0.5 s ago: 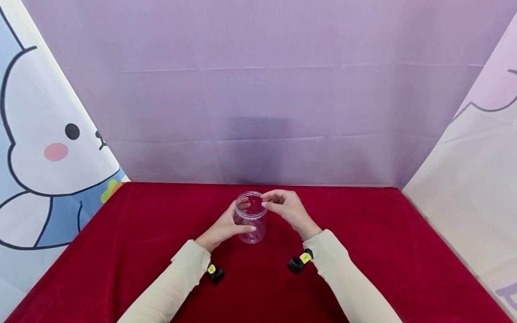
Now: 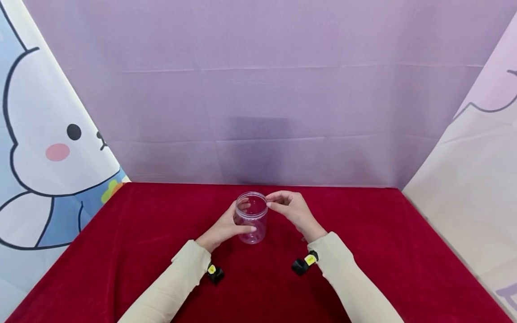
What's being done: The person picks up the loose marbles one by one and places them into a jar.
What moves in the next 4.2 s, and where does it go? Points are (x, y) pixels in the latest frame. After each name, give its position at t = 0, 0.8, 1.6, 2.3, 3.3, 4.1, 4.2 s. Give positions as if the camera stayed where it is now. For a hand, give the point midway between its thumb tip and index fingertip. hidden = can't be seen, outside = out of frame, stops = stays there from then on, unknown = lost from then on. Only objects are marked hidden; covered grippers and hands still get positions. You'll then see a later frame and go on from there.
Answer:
right hand: (265, 201) (280, 209) (297, 219) (311, 219) (326, 228) (332, 239) (332, 241)

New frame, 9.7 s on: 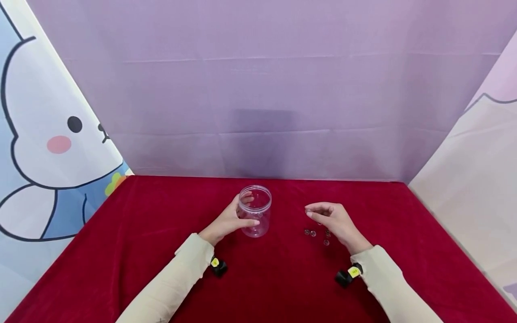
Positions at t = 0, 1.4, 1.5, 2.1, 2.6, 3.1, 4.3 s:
small glass marble: (308, 211) (287, 196) (286, 195) (278, 192) (273, 193) (269, 193) hidden
right hand: (305, 212) (285, 197) (284, 196) (275, 193) (269, 193) stops

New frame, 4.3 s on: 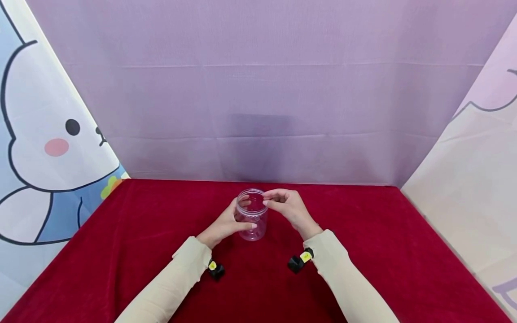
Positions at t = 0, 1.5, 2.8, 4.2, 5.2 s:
right hand: (263, 199) (276, 209) (313, 220) (331, 224) (330, 230)

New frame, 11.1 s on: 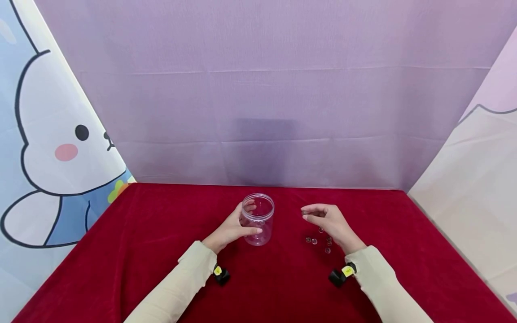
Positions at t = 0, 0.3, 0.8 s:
small glass marble: (304, 213) (299, 210) (291, 206)
right hand: (301, 214) (296, 212) (288, 207)

